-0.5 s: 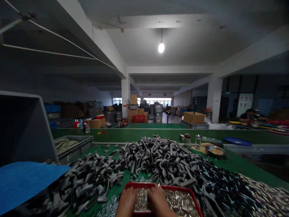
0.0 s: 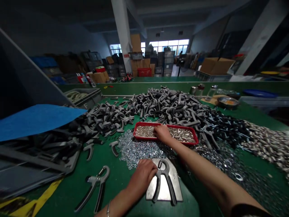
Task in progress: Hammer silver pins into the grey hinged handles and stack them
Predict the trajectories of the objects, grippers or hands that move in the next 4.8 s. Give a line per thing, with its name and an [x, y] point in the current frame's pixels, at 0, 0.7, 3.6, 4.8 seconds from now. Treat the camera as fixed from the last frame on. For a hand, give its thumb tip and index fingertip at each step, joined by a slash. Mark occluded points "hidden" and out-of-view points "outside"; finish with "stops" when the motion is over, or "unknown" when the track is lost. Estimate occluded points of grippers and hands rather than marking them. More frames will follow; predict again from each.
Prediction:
wooden-handled claw hammer: hidden [211, 174] [177, 175] [186, 173]
left hand: [156, 165]/[156, 169] [160, 171]/[161, 172] [153, 159]/[154, 162] [159, 162]/[159, 163]
right hand: [154, 134]/[155, 130] [163, 159]/[164, 162] [183, 184]/[182, 186] [186, 179]/[183, 182]

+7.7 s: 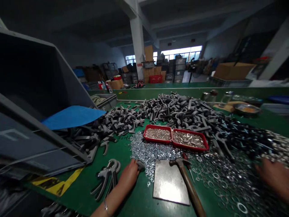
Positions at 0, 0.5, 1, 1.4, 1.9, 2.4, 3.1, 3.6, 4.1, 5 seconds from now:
grey and black handle half: [140, 165] [140, 162] [135, 158] [142, 163] [148, 170] [153, 172] [153, 169] [152, 168] [154, 168] [154, 172]
silver coil spring: hidden hidden hidden hidden hidden [220, 151] [182, 155] [180, 154] [173, 173] [172, 179]
left hand: [135, 170]/[139, 169] [139, 169]/[139, 167] [142, 163]/[139, 160] [152, 165]/[152, 164] [162, 179]/[162, 180] [167, 182]/[166, 182] [167, 174]/[167, 174] [166, 173]/[165, 173] [169, 173]/[168, 173] [170, 180]/[169, 180]

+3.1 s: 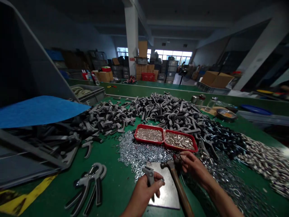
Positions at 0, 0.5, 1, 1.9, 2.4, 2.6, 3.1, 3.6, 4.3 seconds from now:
grey and black handle half: [149, 177] [148, 175] [150, 176] [151, 181] [152, 187] [159, 200] [146, 186] [156, 181] [154, 186]
silver coil spring: [177, 158] [176, 158] [170, 179] [167, 185] [172, 183] [173, 174] [172, 177] [168, 179] [151, 170]
left hand: [163, 180]/[161, 179] [161, 179]/[160, 178] [165, 179]/[163, 178] [166, 187]/[164, 186] [162, 193]/[161, 194] outside [147, 192]/[149, 173] [159, 187]/[158, 173] [157, 175]/[157, 182]
right hand: [182, 156]/[181, 155] [177, 156]/[177, 159] [169, 179]/[168, 180] [167, 176]/[168, 183] [174, 181]/[173, 182] [173, 175]/[171, 174] [170, 179]/[169, 178] [167, 180]/[167, 178] [189, 183]/[186, 184]

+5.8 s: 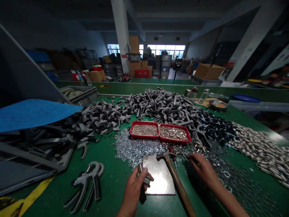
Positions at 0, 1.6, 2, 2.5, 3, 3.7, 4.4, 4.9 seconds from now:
grey and black handle half: [145, 180] [150, 175] [151, 168] [156, 168] [162, 169] [146, 167] [151, 171] [148, 177]
silver coil spring: [140, 169] [143, 169] [144, 160] [150, 161] [155, 161] [140, 158] [149, 164] [144, 168]
black-knobbed adjustment screw: hidden hidden hidden hidden [207, 133] [156, 166] [156, 173] [154, 179]
left hand: [148, 167]/[149, 174] [147, 168]/[150, 168] [150, 159]/[152, 165] unknown
right hand: [190, 159]/[185, 158] [152, 181]/[155, 182] [175, 163]/[172, 154] [205, 134]/[207, 132] [204, 133]/[206, 132] [157, 171]/[156, 166] [154, 173]/[149, 181] [152, 179]/[152, 194]

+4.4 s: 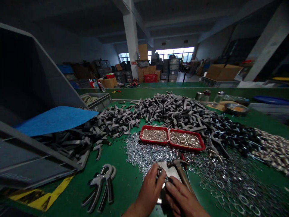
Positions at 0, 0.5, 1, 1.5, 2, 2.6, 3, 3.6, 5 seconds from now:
wooden-handled claw hammer: [183, 176] [183, 176] [183, 176] [183, 176] [183, 176] [183, 176] [183, 178] [201, 183] [205, 178]
grey and black handle half: [162, 179] [159, 184] [161, 189] [160, 183] [159, 187] [163, 181] [161, 182] [169, 183] [162, 175]
silver coil spring: [160, 171] [155, 175] [159, 182] [156, 173] [156, 179] [164, 172] [167, 175] [175, 178] [169, 168]
black-knobbed adjustment screw: [168, 181] [166, 188] [167, 193] [166, 187] [164, 190] [167, 189] hidden hidden [168, 183]
left hand: [164, 172]/[165, 173] [159, 175]/[161, 179] [164, 183]/[165, 187] [158, 173]/[162, 175] [158, 177]/[161, 179] [167, 176]/[167, 174] [165, 179]/[165, 184] [173, 182]/[172, 184] [173, 145]/[174, 145]
right hand: [166, 182]/[160, 189] [164, 188]/[163, 203] [167, 183]/[165, 213] [162, 194]/[167, 196] [166, 185]/[164, 201] [164, 188]/[163, 195] [182, 186]/[183, 179] [206, 196]/[196, 181] [200, 178]/[198, 179]

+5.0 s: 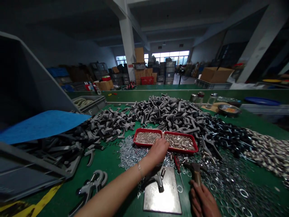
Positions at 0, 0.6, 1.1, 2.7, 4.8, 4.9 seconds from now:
wooden-handled claw hammer: [198, 183] [199, 187] [196, 187] [178, 180] [186, 182] [186, 182]
grey hooked handle half: hidden hidden hidden hidden [128, 138] [131, 162]
left hand: [167, 149]/[168, 149] [172, 140]/[171, 139] [194, 196]/[194, 197] [160, 191]/[153, 164] [138, 141]/[136, 134] [140, 167]/[141, 157]
right hand: [193, 183]/[192, 183] [193, 184]/[191, 181] [192, 184]/[191, 185] [176, 185]/[175, 185] unknown

